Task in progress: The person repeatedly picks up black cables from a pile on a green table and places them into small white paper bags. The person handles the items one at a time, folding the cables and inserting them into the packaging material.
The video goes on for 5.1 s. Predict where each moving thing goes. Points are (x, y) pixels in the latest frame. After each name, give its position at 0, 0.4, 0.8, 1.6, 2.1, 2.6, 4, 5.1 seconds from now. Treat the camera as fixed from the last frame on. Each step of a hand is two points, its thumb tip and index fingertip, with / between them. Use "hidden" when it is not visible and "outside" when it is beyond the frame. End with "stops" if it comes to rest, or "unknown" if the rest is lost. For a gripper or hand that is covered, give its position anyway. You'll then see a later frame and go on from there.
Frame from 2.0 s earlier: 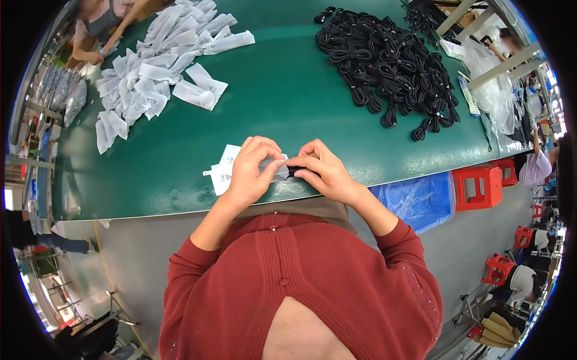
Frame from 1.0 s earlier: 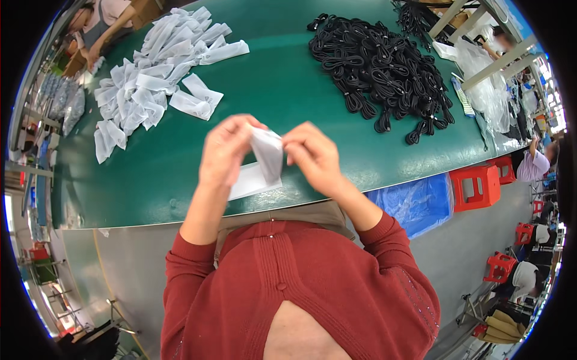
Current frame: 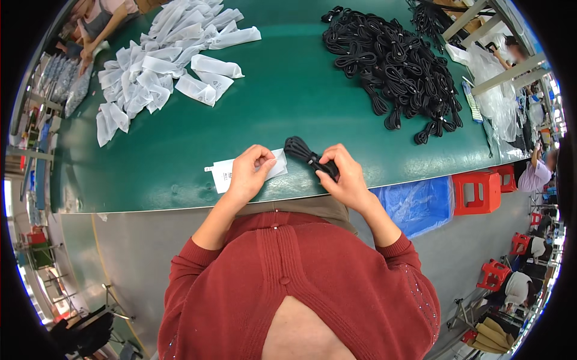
coiled black cable: (311, 158) (306, 177) (300, 173) hidden hidden hidden hidden hidden
small white bag: (249, 169) (253, 168) (264, 168) (220, 96) (204, 77) stops
coiled black cable: (375, 99) (375, 99) (375, 99) (375, 99) (362, 102) (362, 107) stops
small white bag: hidden hidden hidden (259, 172) (270, 178) (275, 172) (257, 165) (249, 169)
left hand: (272, 160)/(270, 160) (277, 168)/(275, 167) (277, 165)/(275, 161) (180, 79)/(181, 71) (279, 172)/(275, 165) (277, 167)/(271, 161) (266, 180)/(281, 167) (288, 164)/(286, 154)
right hand: (320, 172)/(325, 160) (315, 184)/(314, 172) (296, 179)/(293, 163) (325, 115)/(326, 103) (359, 121)/(367, 113) (291, 170)/(299, 168) (287, 153)/(284, 147) (344, 119)/(350, 105)

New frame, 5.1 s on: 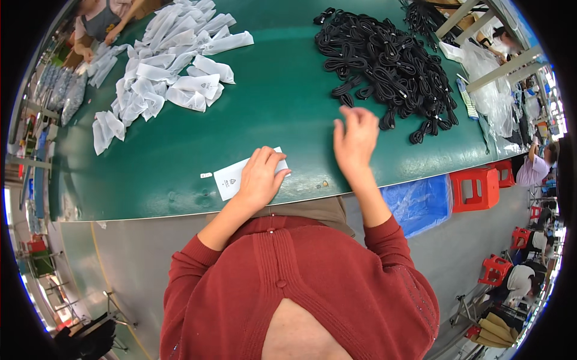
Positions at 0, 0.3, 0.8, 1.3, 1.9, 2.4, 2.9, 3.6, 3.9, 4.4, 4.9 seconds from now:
coiled black cable: (347, 102) (342, 123) (304, 169) (307, 171) hidden hidden hidden hidden hidden hidden hidden
small white bag: (245, 175) (246, 174) (245, 173) (254, 169) (268, 127) (147, 48) hidden hidden hidden hidden hidden
pile of coiled black cables: (389, 67) (389, 67) (389, 67) (389, 67) (389, 67) (389, 67) (389, 67) (371, 58) (368, 53) (363, 52) (363, 52)
left hand: (284, 168)/(282, 158) (283, 165)/(279, 163) (275, 164)/(274, 163) (281, 169)/(278, 167) (245, 95)/(251, 91) (128, 27)/(132, 28) (316, 121)/(328, 102) (380, 151)/(398, 137) (380, 146)/(393, 136) (378, 155)/(391, 142) (382, 155)/(393, 141)
right hand: (339, 122)/(345, 108) (344, 133)/(348, 121) (314, 172)/(309, 165) (298, 162)/(297, 161) (291, 143)/(296, 119) (425, 122)/(430, 120) (444, 101)/(451, 101) (396, 73)/(412, 72) (417, 68)/(418, 75) (440, 51)/(450, 43) (445, 59)/(445, 58)

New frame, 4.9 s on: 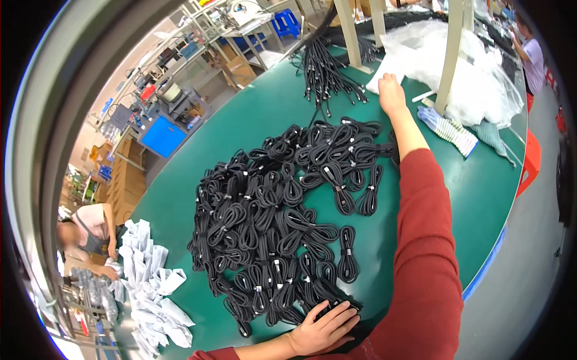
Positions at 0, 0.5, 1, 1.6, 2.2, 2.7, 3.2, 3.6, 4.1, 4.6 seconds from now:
large white outer pouch: (386, 75) (329, 89) outside outside outside outside outside outside outside outside
left hand: (350, 335)/(356, 316) (352, 330)/(356, 317) (216, 355)/(231, 338) outside outside outside outside outside outside outside
right hand: (383, 88)/(382, 86) (344, 79)/(346, 76) outside outside outside outside outside outside outside outside

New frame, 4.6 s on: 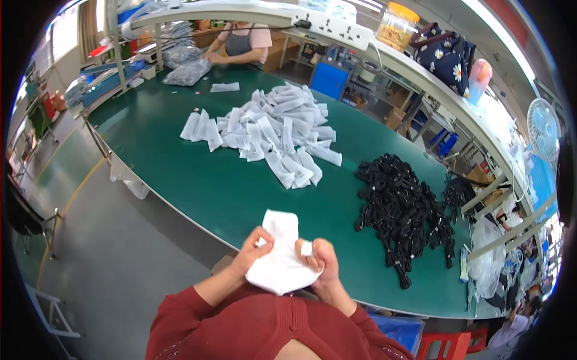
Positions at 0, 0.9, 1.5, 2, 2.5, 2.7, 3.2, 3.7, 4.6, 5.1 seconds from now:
large white outer pouch: (281, 256) (310, 238) (322, 239) (325, 237) (334, 233) (333, 234) (332, 241) (332, 245) (331, 251) (327, 247)
left hand: (273, 242)/(272, 238) (284, 221)/(287, 208) (300, 227)/(299, 230) (304, 233)/(302, 235) (320, 240)/(318, 238) (309, 232)/(306, 232) (306, 239)/(307, 226) (299, 253)/(298, 231) (294, 237)/(300, 230) (289, 231)/(297, 229)
right hand: (317, 245)/(320, 262) (313, 246)/(308, 246) (319, 250)/(320, 252) (326, 247)/(329, 248) (329, 247)/(327, 243) (332, 247)/(332, 244) (328, 249)/(327, 243) (324, 244)/(315, 240) (311, 257)/(309, 249) (335, 255)/(334, 246)

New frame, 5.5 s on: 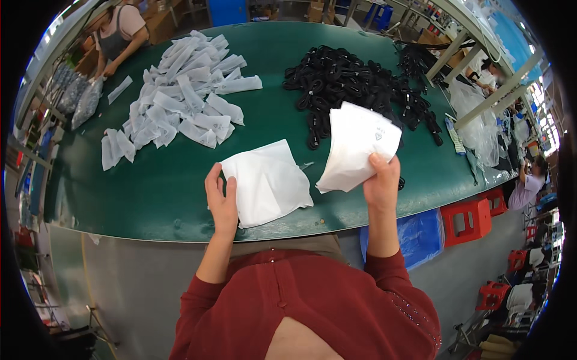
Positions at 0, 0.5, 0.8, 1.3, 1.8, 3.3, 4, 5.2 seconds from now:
large white outer pouch: (266, 183) (258, 182) (267, 176) (307, 210) (441, 172) stops
stack of small white bags: (358, 147) (212, 200) (228, 195) (277, 204) (281, 192) (234, 189) (240, 188) (251, 192)
coiled black cable: hidden hidden hidden hidden hidden (311, 132) hidden (283, 193)
left hand: (228, 176)/(227, 165) (200, 198)/(210, 185) (205, 195)/(213, 181) (239, 199)/(256, 191) (245, 188)/(259, 177) (219, 209)/(213, 183) (246, 208)/(241, 187) (256, 191)/(254, 191)
right hand: (372, 155)/(370, 133) (266, 180)/(278, 162) (251, 190)/(269, 171) (294, 207)/(295, 196) (444, 173)/(454, 176) (284, 205)/(267, 174) (300, 147)/(304, 131) (296, 201)/(293, 192)

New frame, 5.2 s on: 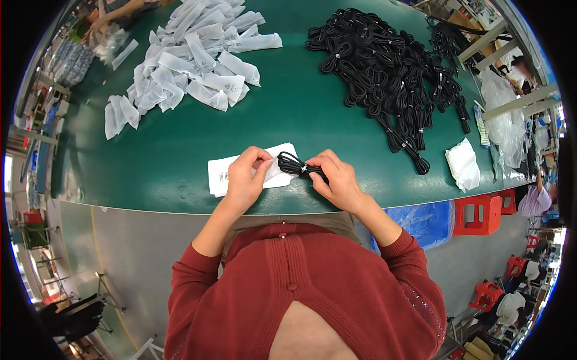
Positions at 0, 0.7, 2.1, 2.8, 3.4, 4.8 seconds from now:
coiled black cable: (300, 166) (304, 184) (291, 151) hidden hidden hidden
small white bag: (251, 167) (238, 169) (262, 147) (275, 141) (226, 70) (226, 70)
coiled black cable: (417, 158) (417, 158) (417, 158) (417, 158) (376, 137) (288, 153)
small white bag: hidden hidden hidden hidden (254, 167) (279, 160)
coiled black cable: hidden hidden (398, 137) (398, 137) (357, 129) (347, 116)
left hand: (269, 161)/(267, 160) (277, 182)/(276, 180) (265, 141)/(264, 144) (266, 113)/(275, 111) (277, 168)/(278, 159) (277, 153)/(274, 153)
right hand: (313, 175)/(311, 164) (308, 172)/(305, 188) (291, 164)/(297, 137) (288, 152)/(291, 131) (380, 150)/(387, 136) (295, 167)/(292, 148)

